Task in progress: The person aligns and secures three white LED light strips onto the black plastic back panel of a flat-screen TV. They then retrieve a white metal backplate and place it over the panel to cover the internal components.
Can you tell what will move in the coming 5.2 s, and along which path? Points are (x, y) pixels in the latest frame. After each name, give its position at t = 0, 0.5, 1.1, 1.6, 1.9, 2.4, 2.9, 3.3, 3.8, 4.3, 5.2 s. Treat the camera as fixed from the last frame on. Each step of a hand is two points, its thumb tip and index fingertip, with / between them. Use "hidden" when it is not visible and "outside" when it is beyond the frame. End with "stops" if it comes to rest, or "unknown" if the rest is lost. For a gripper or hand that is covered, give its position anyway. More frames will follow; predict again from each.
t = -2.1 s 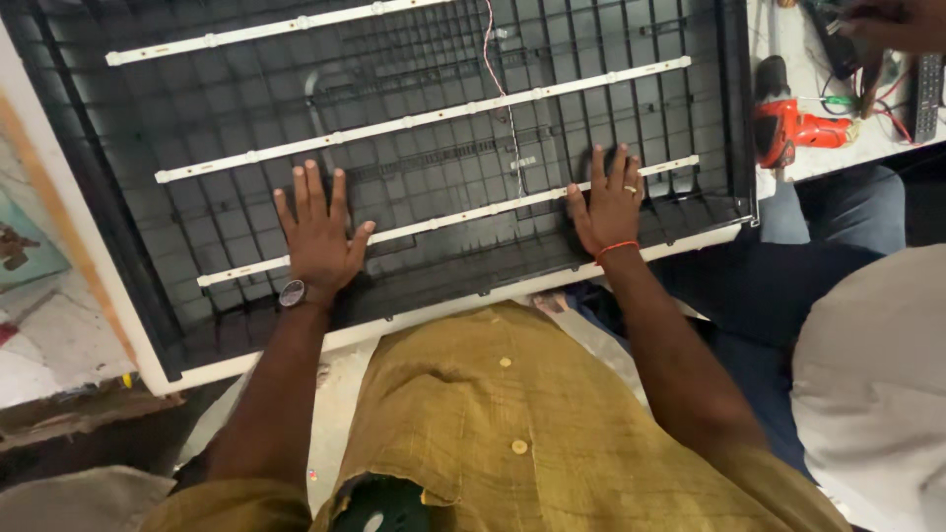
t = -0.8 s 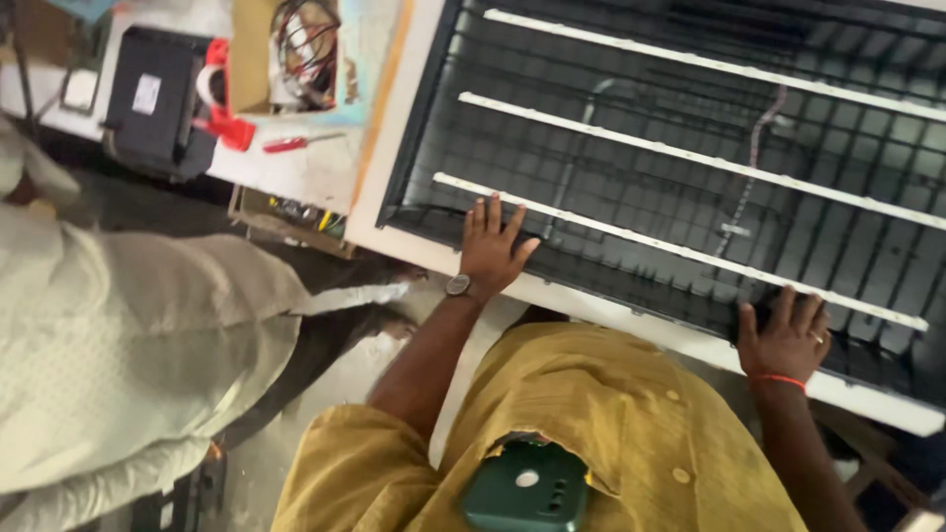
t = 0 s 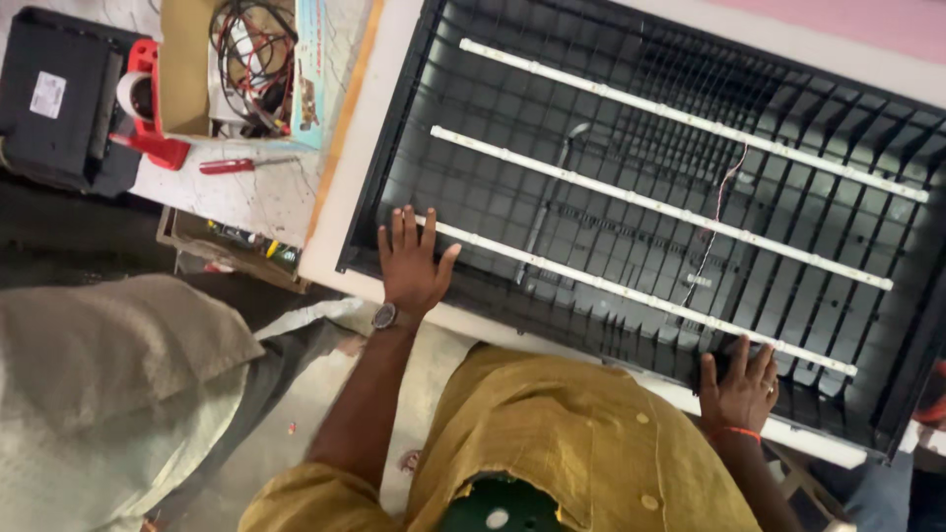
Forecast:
left hand: (456, 248)/(429, 212) (470, 208)/(443, 169) (546, 167)/(537, 119) (637, 288)/(648, 245) (668, 325)/(682, 303) (664, 286)/(689, 261) (660, 263)/(682, 237) (683, 216)/(695, 179) (699, 186)/(706, 148) (712, 173)/(716, 131) (732, 106)/(730, 68)
right hand: (703, 354)/(747, 331) (705, 333)/(748, 313) (710, 421)/(758, 417) (685, 465)/(684, 468) (713, 359)/(717, 359) (690, 271)/(696, 276) (685, 249)/(691, 252) (724, 174)/(732, 178) (736, 162)/(740, 166) (764, 115)/(773, 118) (797, 97)/(812, 88)

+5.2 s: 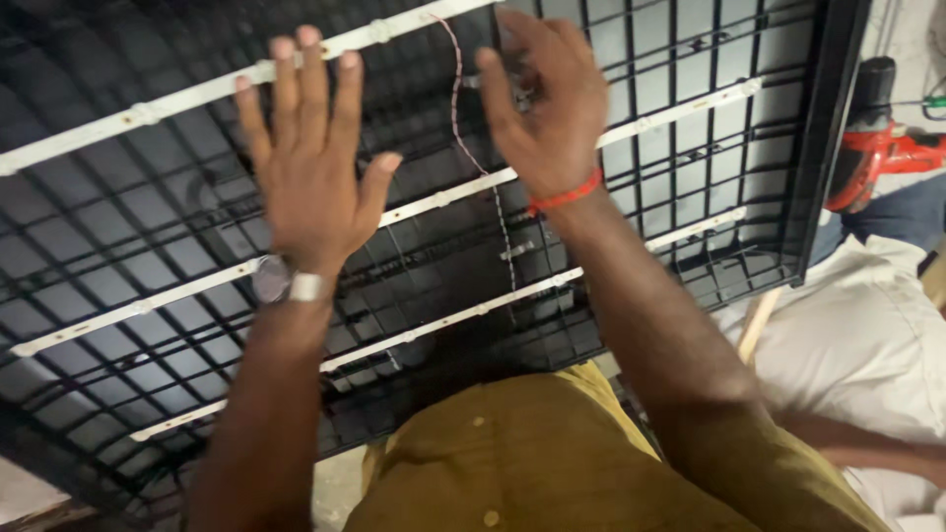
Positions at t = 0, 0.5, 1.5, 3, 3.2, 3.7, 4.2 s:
left hand: (401, 149)/(345, 57) (395, 282)/(361, 224) (382, 325)/(342, 260) (571, 442)/(560, 413) (548, 443)/(534, 418) (474, 449)/(441, 428) (424, 458)/(378, 440)
right hand: (493, 58)/(506, 25) (594, 185)/(631, 123) (813, 412)/(853, 425) (891, 398)/(856, 381) (758, 418)/(737, 392) (871, 372)/(826, 356) (820, 362)/(781, 353)

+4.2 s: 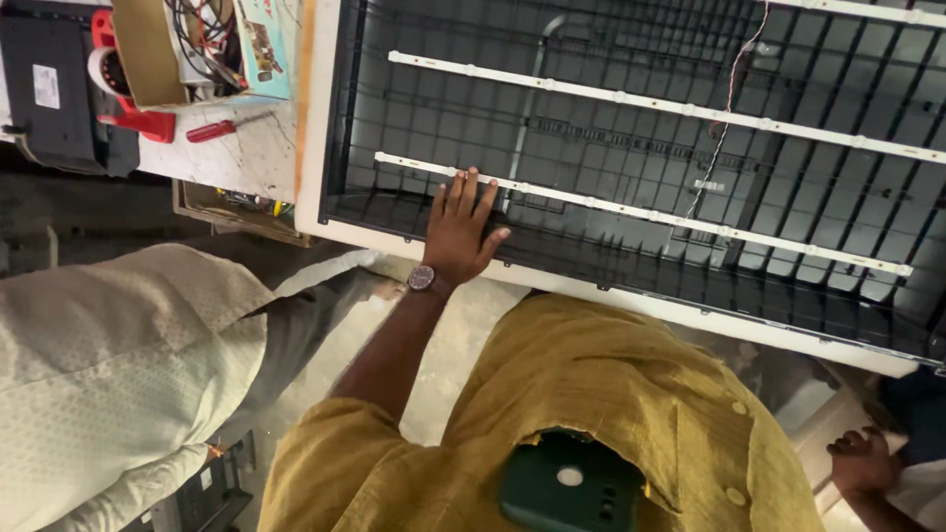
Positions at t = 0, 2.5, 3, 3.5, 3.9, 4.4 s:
cream plastic chair: (828, 443) outside outside outside stops
left hand: (506, 232)/(491, 182) (581, 368)/(584, 322) (650, 340)/(653, 279) (691, 265)/(715, 207) (691, 284)/(700, 232) (741, 368)/(745, 315)
right hand: (908, 416)/(864, 394) (911, 531)/(905, 518) outside outside outside outside

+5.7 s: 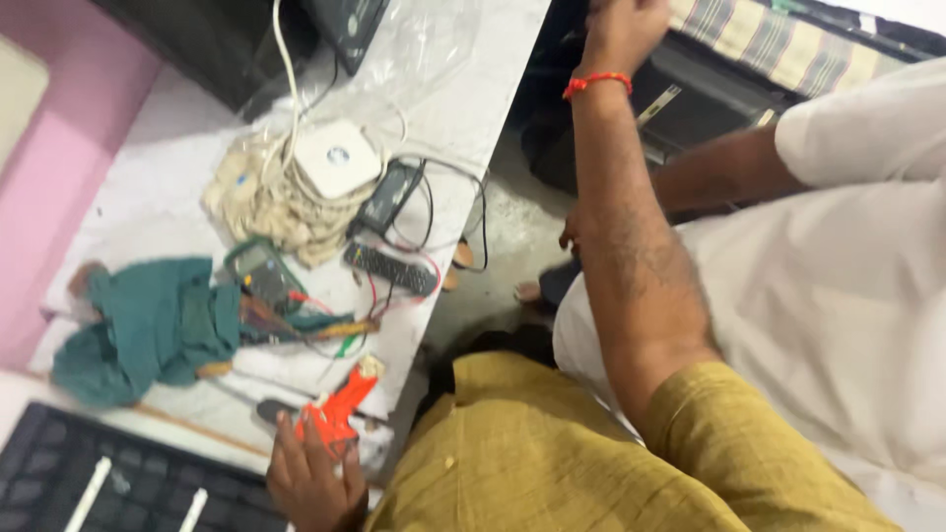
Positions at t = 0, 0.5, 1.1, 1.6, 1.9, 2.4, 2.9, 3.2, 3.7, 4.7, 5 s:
white perforated backplate sheet: hidden outside outside outside outside outside outside outside (387, 56) (363, 231) (330, 297)
left hand: (351, 447)/(306, 416) (347, 319)/(306, 296) unknown

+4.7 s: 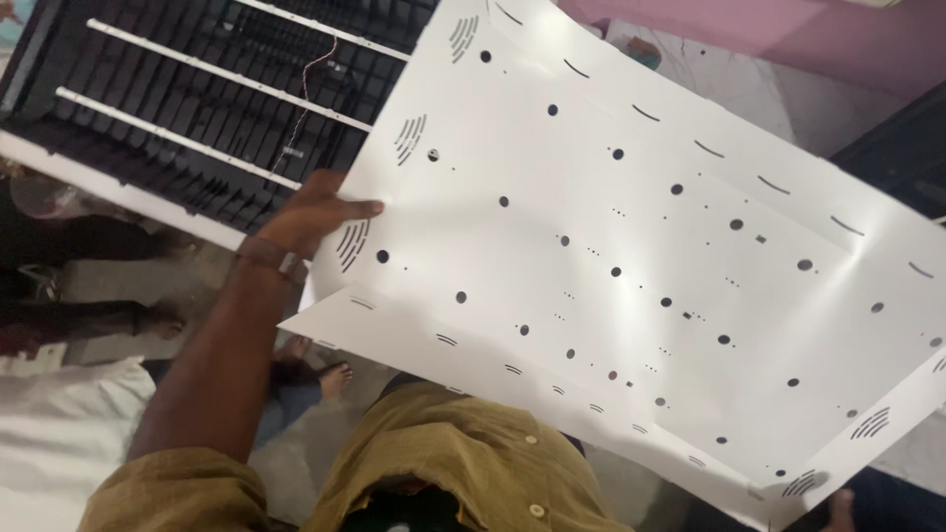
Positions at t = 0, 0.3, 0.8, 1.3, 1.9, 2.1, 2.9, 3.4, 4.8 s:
white perforated backplate sheet: (628, 278) (569, 257) (511, 230) (449, 210) (254, 97) (211, 58) (260, 67) (259, 58) (244, 56)
left hand: (379, 206)/(371, 189) (335, 174)/(337, 147) (258, 151)/(269, 144) (145, 190)/(151, 180) outside outside outside outside outside
right hand: (810, 446)/(812, 467) (803, 444)/(812, 464) (791, 411)/(801, 426) (756, 350)/(763, 352) (651, 275)/(654, 273) (579, 249)/(589, 241) (538, 246)/(555, 237) (535, 232)/(549, 222) (515, 241)/(541, 214)

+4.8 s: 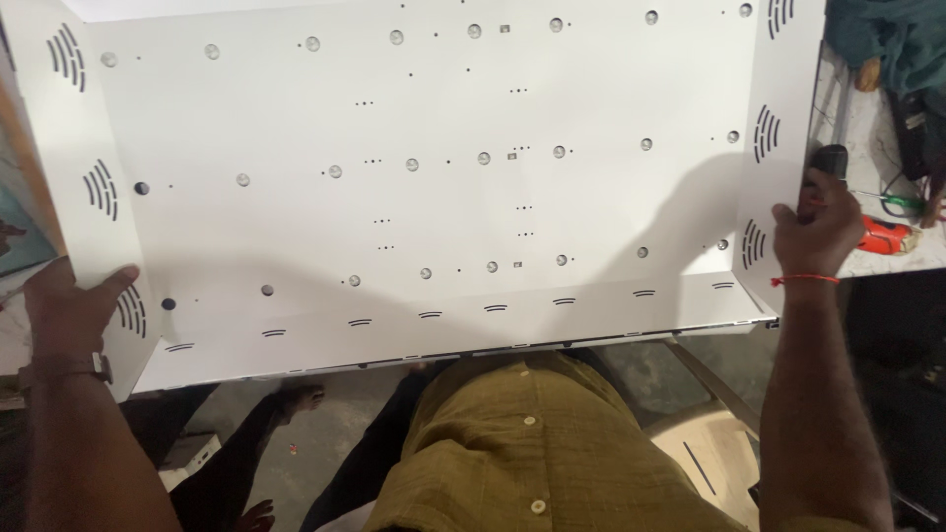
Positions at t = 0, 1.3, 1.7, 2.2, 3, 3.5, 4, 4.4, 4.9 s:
white perforated backplate sheet: (440, 161) (396, 185) (380, 190) (395, 190) (418, 175) (411, 174) (405, 173) (402, 175) (390, 178)
left hand: (133, 275)/(116, 267) (372, 205)/(339, 145) (362, 180)/(330, 122) (396, 207)/(363, 147) (490, 234)/(476, 180) (508, 238)/(496, 181) (511, 214)/(514, 172) (525, 205)/(525, 177) (508, 231)/(514, 181)
right hand: (779, 209)/(809, 178) (561, 102)/(601, 42) (541, 95)/(576, 34) (575, 135)/(608, 72) (520, 222)/(552, 155) (516, 230)/(523, 172) (540, 205)/(542, 168) (541, 168)/(545, 163) (541, 194)/(543, 172)

